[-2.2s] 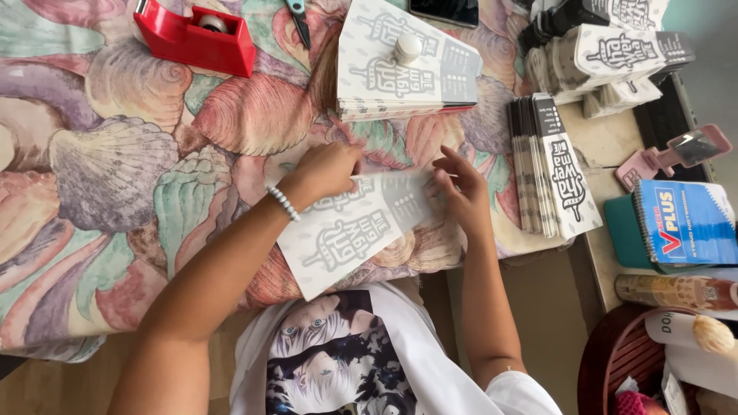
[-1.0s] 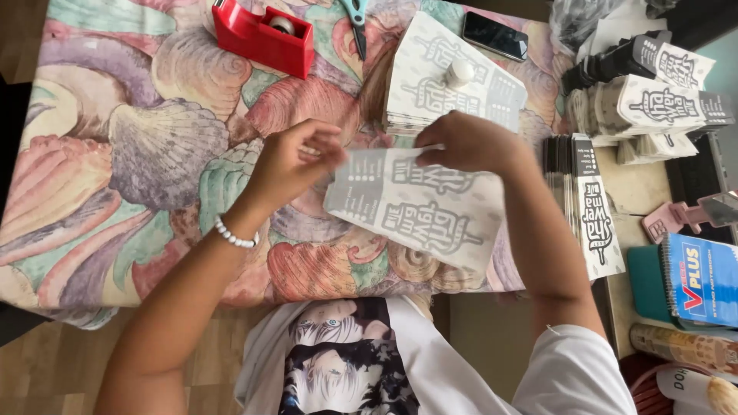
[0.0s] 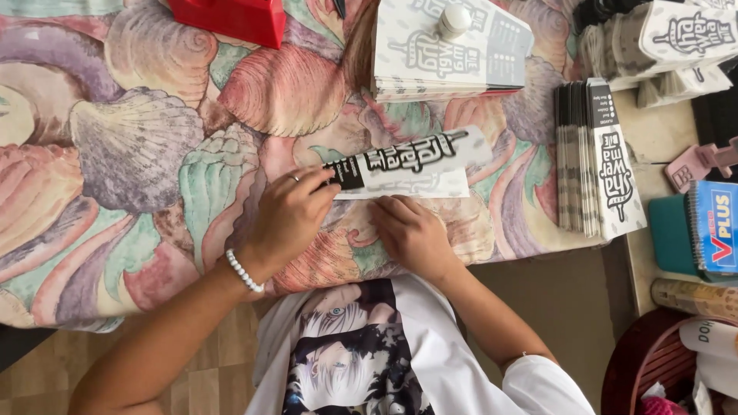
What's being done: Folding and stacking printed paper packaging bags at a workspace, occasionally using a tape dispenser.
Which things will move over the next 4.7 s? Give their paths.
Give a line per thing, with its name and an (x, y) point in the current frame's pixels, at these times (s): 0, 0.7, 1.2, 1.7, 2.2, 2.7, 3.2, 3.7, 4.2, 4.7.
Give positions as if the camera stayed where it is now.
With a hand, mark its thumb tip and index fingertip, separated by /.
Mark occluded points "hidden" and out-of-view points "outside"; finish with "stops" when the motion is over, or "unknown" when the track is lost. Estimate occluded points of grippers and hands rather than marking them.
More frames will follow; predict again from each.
printed paper bag: (398, 165) (395, 174) (393, 173) (396, 174) (396, 173) (393, 174) (384, 176) (395, 174) (391, 175) (385, 174)
left hand: (328, 191)/(335, 187) (324, 199)/(329, 197) (314, 197)/(332, 196) (309, 197)/(329, 199) (308, 196)/(328, 198) (319, 197)/(326, 199) (318, 202)/(331, 198) (325, 205)/(342, 196) (315, 205)/(341, 200) (316, 203)/(339, 198)
right hand: (378, 219)/(370, 209) (370, 199)/(368, 202) (418, 201)/(413, 200) (426, 200)/(418, 199) (432, 200)/(427, 198) (414, 189)/(405, 182) (401, 168)/(400, 168) (399, 210)/(398, 213) (444, 202)/(435, 195) (419, 170)/(402, 149)

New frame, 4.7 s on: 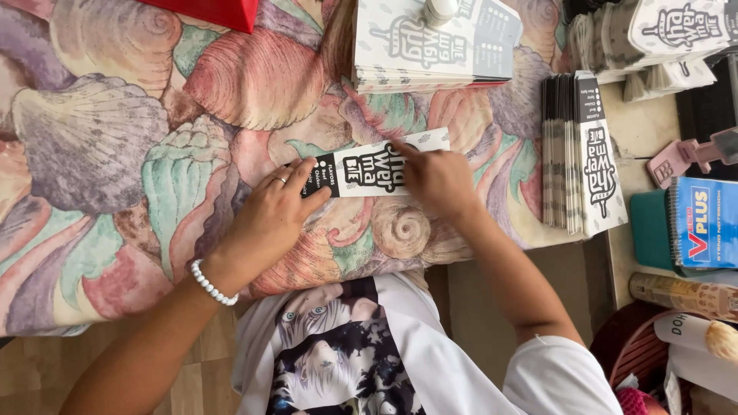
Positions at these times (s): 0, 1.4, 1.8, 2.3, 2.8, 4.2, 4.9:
printed paper bag: (371, 168) (383, 140) (440, 145) (385, 173) (373, 171) (343, 182) (343, 182)
printed paper bag: hidden hidden hidden hidden (584, 151) (501, 135) (378, 179)
left hand: (299, 199)/(323, 194) (298, 132)/(301, 121) (300, 142)/(298, 132) (299, 135)/(293, 133) (336, 187)/(363, 159) (316, 158)/(304, 97) (323, 161)/(327, 148)
right hand: (407, 164)/(389, 142) (442, 130)/(456, 89) (525, 125)/(538, 117) (456, 145)/(461, 140) (555, 173)/(597, 150) (526, 169)/(546, 164) (416, 190)/(432, 179)

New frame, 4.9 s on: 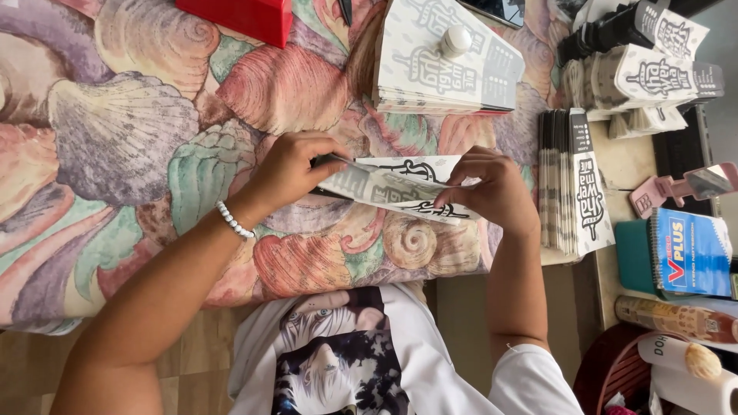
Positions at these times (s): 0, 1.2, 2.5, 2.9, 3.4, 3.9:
printed paper bag: (398, 188) (536, 179) (397, 183) (404, 175) (411, 191) (407, 189)
printed paper bag: hidden hidden (591, 175) (591, 175) (591, 175) (580, 165)
left hand: (347, 168)/(353, 156) (327, 154)/(329, 145) (347, 220)/(343, 156) (347, 201)/(368, 139) (362, 202)/(380, 170) (361, 207)/(379, 170)
right hand: (432, 201)/(447, 191) (616, 176)/(629, 166) (470, 208)/(459, 193) (439, 226)/(477, 156) (547, 204)/(577, 203) (573, 203)/(564, 207)

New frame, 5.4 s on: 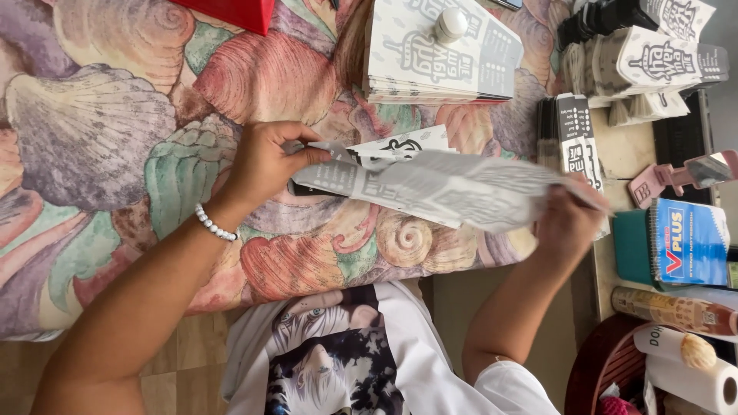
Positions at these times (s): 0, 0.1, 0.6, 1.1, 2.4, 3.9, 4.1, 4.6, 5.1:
printed paper bag: (473, 188) (518, 185) (425, 193) (413, 204) (401, 190) hidden hidden hidden hidden
printed paper bag: hidden hidden (582, 173) (582, 173) (493, 145) (529, 184) (466, 185) (465, 137) (402, 178)
left hand: (330, 154)/(324, 143) (324, 157)/(326, 149) (335, 169)/(339, 160) (296, 136)/(325, 147) (362, 190)/(361, 123) (326, 168)/(322, 152) (329, 174)/(335, 132) (311, 156)/(332, 163) (352, 182)/(370, 153)
right hand: (549, 186)/(560, 181) (580, 185)/(592, 179) (507, 178)/(523, 159) (466, 190)/(468, 184) (523, 186)/(539, 182) (588, 185)/(609, 173) (529, 177)/(531, 176) (529, 163)/(539, 161) (498, 202)/(513, 161)

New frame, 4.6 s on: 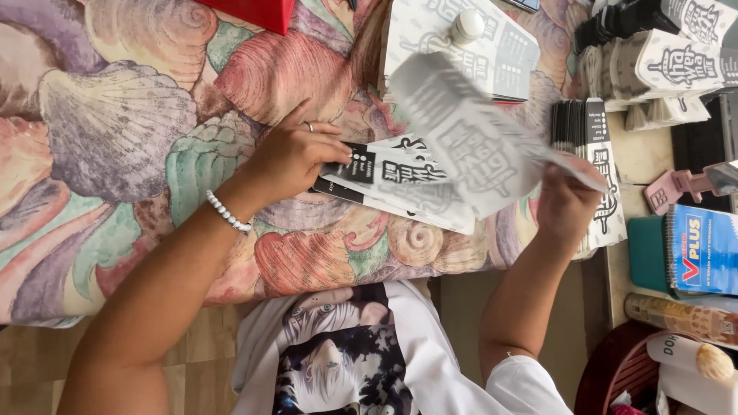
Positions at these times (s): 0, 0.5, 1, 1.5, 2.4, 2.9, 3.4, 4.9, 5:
printed paper bag: (479, 138) (415, 177) (413, 182) (413, 182) hidden hidden hidden hidden hidden
printed paper bag: (601, 179) (601, 179) (595, 156) (553, 137) (417, 181) (532, 169) (430, 193) (413, 170) (412, 174)
printed paper bag: hidden hidden hidden hidden (599, 180) (599, 180) (599, 180) (592, 159) (591, 159)
left hand: (326, 153)/(346, 161) (365, 180)/(384, 152) (362, 190)/(383, 165) (370, 186)/(377, 132) (350, 154)/(357, 134) (338, 160)/(346, 152) (355, 164)/(361, 138) (361, 192)/(373, 171) (363, 193)/(372, 172)
right hand: (544, 166)/(553, 163) (511, 203)/(527, 163) (575, 201)/(583, 194) (564, 186)/(579, 187) (487, 167)/(512, 143) (608, 186)/(619, 184) (521, 185)/(527, 165) (570, 201)/(574, 202) (576, 200)/(579, 199)

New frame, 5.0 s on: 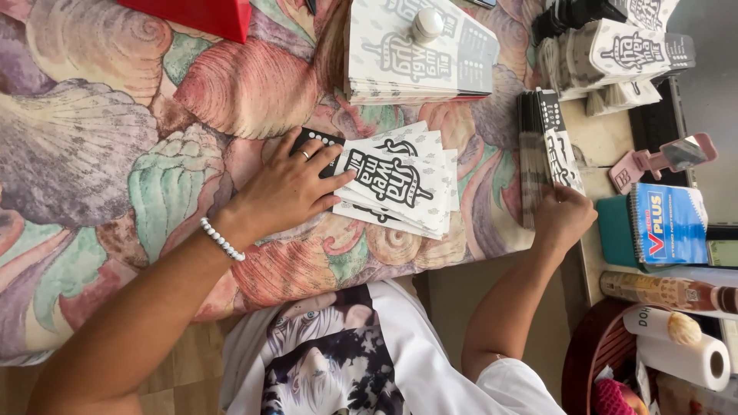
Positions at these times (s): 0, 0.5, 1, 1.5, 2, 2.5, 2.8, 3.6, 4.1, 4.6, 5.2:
printed paper bag: (558, 148) (428, 146) (382, 192) (386, 186) (471, 158) (498, 142) (413, 143) (394, 174) (388, 166) stops
printed paper bag: hidden hidden hidden hidden hidden hidden (561, 165) (560, 149) (539, 125) (374, 196) (377, 185)
left hand: (339, 199)/(347, 177) (340, 183)/(338, 137) (327, 157)/(329, 152) (314, 154)/(310, 144) (318, 185)/(319, 117) (301, 151)/(314, 154) (287, 151)/(312, 161) (340, 190)/(355, 164) (345, 188)/(349, 138) (321, 157)/(327, 158) (316, 156)/(307, 130)
right hand: (548, 188)/(551, 187) (477, 181)/(491, 174) (451, 185)/(500, 120) (474, 169)/(485, 164) (531, 171)/(545, 158) (562, 155)/(574, 141) (481, 174)/(488, 172) (545, 184)/(549, 183) (552, 171)/(556, 178) (423, 197)/(451, 146) (448, 169)/(461, 161)

